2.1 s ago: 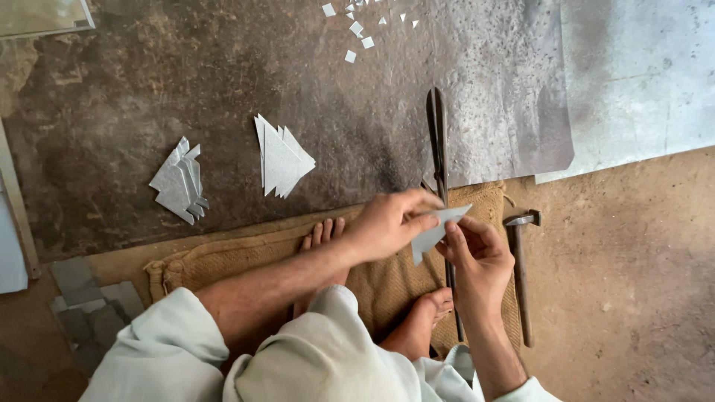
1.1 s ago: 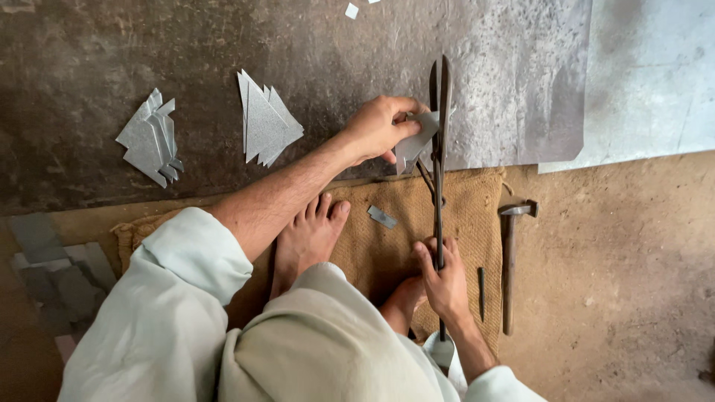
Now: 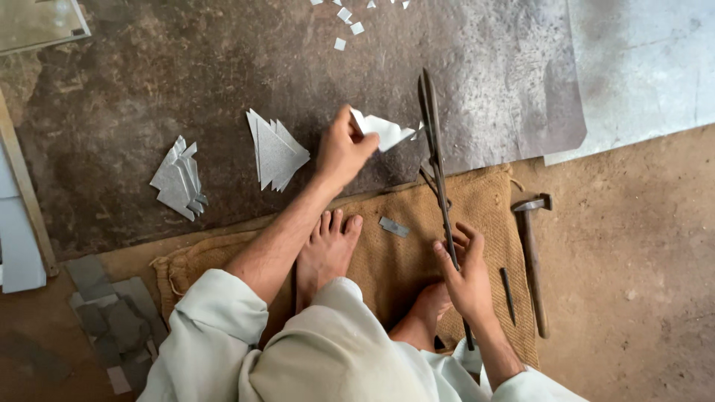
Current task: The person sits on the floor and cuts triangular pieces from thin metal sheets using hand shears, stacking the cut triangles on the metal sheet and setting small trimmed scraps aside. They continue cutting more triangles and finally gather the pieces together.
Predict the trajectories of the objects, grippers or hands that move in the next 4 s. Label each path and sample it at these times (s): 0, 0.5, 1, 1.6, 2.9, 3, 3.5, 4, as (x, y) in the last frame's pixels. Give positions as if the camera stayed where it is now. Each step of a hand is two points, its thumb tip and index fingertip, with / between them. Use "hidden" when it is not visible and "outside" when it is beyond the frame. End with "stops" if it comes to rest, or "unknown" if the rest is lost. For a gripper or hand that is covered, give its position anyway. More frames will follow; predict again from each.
large iron hand shears: (439, 181) (438, 179) (438, 175) (431, 173) (416, 173) stops
small grey metal template strip: (393, 227) (393, 227) (393, 227) (393, 227) (390, 215) (387, 212) (365, 232) (373, 234)
notched sheet metal triangle: (383, 131) (387, 107) (292, 138) (175, 176) stops
sheet metal triangle: (279, 152) (279, 152) (279, 152) (279, 152) (333, 221) (341, 228) (346, 244) (350, 257)
left hand: (378, 137)/(368, 129) (378, 108)/(367, 91) unknown
right hand: (439, 248)/(460, 226) (438, 245)/(442, 229) (437, 248)/(442, 232) (431, 239)/(447, 219) (398, 222)/(393, 208) (395, 220)/(392, 206) (372, 230)/(379, 226) (377, 243)/(382, 242)

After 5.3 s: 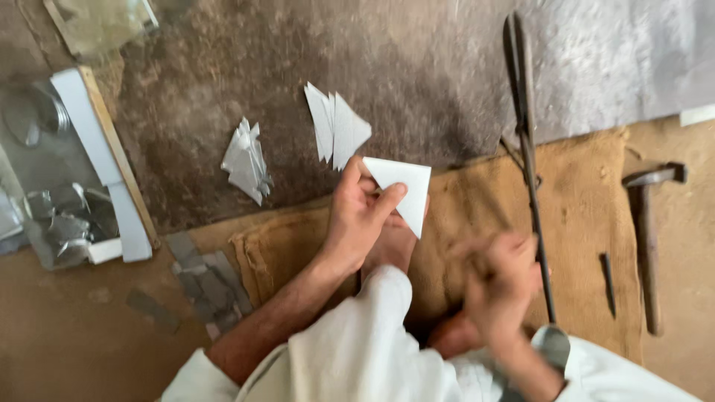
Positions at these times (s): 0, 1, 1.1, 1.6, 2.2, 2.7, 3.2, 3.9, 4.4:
large iron hand shears: (530, 162) (530, 162) (530, 162) (530, 162) (530, 162) (530, 162) (521, 149) (528, 145) (526, 139)
sheet metal triangle: (407, 188) (350, 133) (357, 140) (418, 184) (432, 173) (447, 173) (480, 37) (514, 66) (509, 75)
left hand: (403, 185)/(390, 177) (349, 129)/(328, 95) (359, 135)/(338, 103) (407, 187)/(418, 157) (428, 191)/(425, 161) (431, 198)/(435, 149) (475, 68)/(464, 39) (504, 94)/(501, 69) (503, 94)/(497, 72)
right hand: (456, 244)/(455, 243) (439, 216)/(459, 187) (419, 214)/(440, 179) (410, 222)/(420, 164) (416, 209)/(434, 156) (456, 202)/(466, 168) (518, 243)/(559, 218) (510, 253)/(523, 237) (510, 247)/(520, 250)

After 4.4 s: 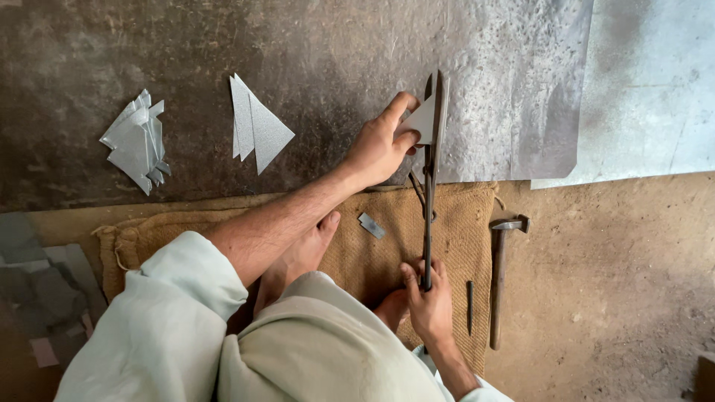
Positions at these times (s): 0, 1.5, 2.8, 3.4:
large iron hand shears: (430, 179) (433, 190) (431, 186) (430, 194)
sheet metal triangle: (423, 119) (429, 72) (443, 132) (439, 131)
left hand: (417, 134)/(416, 114) (419, 93)/(417, 90) (417, 120)/(417, 112) (419, 121)/(418, 105)
right hand: (403, 268)/(410, 271) (423, 279)/(428, 263) (414, 277)/(403, 271) (413, 265)/(406, 257)

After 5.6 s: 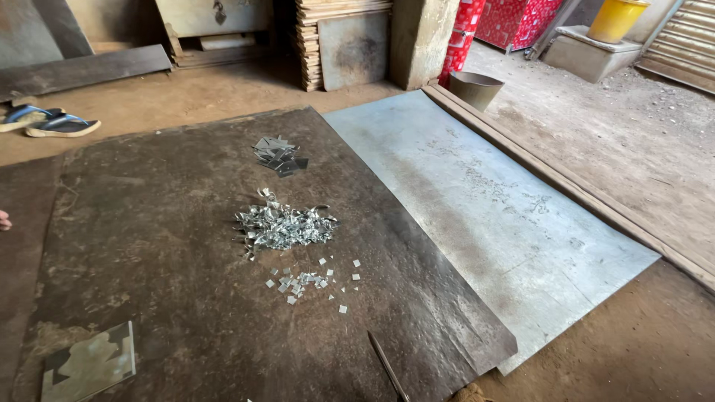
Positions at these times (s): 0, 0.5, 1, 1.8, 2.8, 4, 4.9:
large iron hand shears: (389, 371) (389, 371) (389, 371) outside outside outside outside
sheet metal triangle: hidden hidden hidden (347, 329) (377, 361) (390, 369) (390, 388)

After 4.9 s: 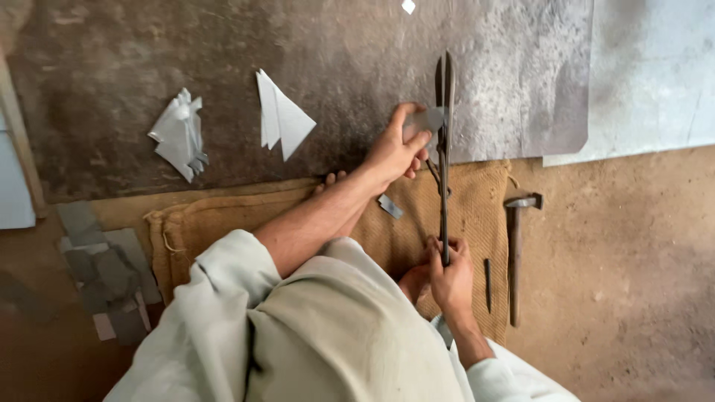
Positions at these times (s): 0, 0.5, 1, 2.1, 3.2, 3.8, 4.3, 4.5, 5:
large iron hand shears: (444, 165) (439, 168) (446, 157) (446, 157) (446, 163) (445, 157) (436, 152) stops
sheet metal triangle: (425, 123) (428, 121) (419, 142) (417, 95) (468, 84) (468, 76) (421, 222) (436, 218) (439, 173)
left hand: (428, 137)/(425, 112) (417, 135)/(422, 107) (405, 145)/(413, 119) (397, 114)/(396, 98) (434, 105)/(444, 87) (434, 109)/(444, 82) (413, 192)/(427, 186) (408, 163)/(423, 119) (443, 164)/(449, 150)
right hand: (430, 244)/(432, 246) (431, 238)/(431, 236) (452, 186)/(458, 167) (426, 197)/(459, 174) (436, 227)/(445, 223) (437, 225)/(440, 223) (448, 210)/(442, 202) (458, 215)/(460, 206) (463, 193)/(470, 182)

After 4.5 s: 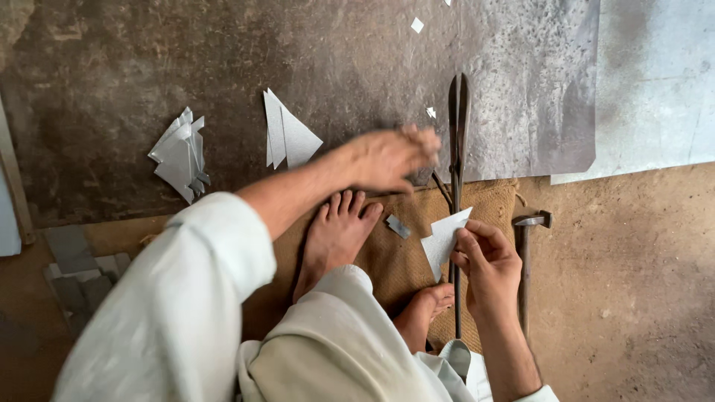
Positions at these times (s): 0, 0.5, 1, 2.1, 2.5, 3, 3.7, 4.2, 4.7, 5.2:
large iron hand shears: (457, 190) (457, 190) (458, 188) (457, 194) (455, 189) (455, 188) (441, 196) stops
sheet metal triangle: (445, 239) (452, 194) (434, 146) (432, 160) (433, 143) (405, 68) (176, 156) (195, 183) stops
sheet metal triangle: (298, 140) (298, 140) (298, 140) (298, 140) (298, 140) (298, 140) (298, 140) (298, 142) (357, 230) (372, 240)
left hand: (412, 181)/(428, 136) (452, 184)/(458, 170) (437, 138)/(440, 127) (438, 151)/(436, 138) (433, 131)/(430, 121) (404, 78)/(397, 72) (176, 193)/(180, 179) (300, 155)/(288, 104) (349, 206)/(341, 213) (365, 223)/(360, 228)
right hand: (466, 235)/(468, 225) (473, 214)/(480, 203) (437, 268)/(449, 258) (436, 258)/(434, 254) (446, 253)/(449, 240) (447, 254)/(465, 238) (384, 231)/(392, 213) (389, 231)/(399, 226) (410, 235)/(417, 214) (407, 220)/(411, 221)

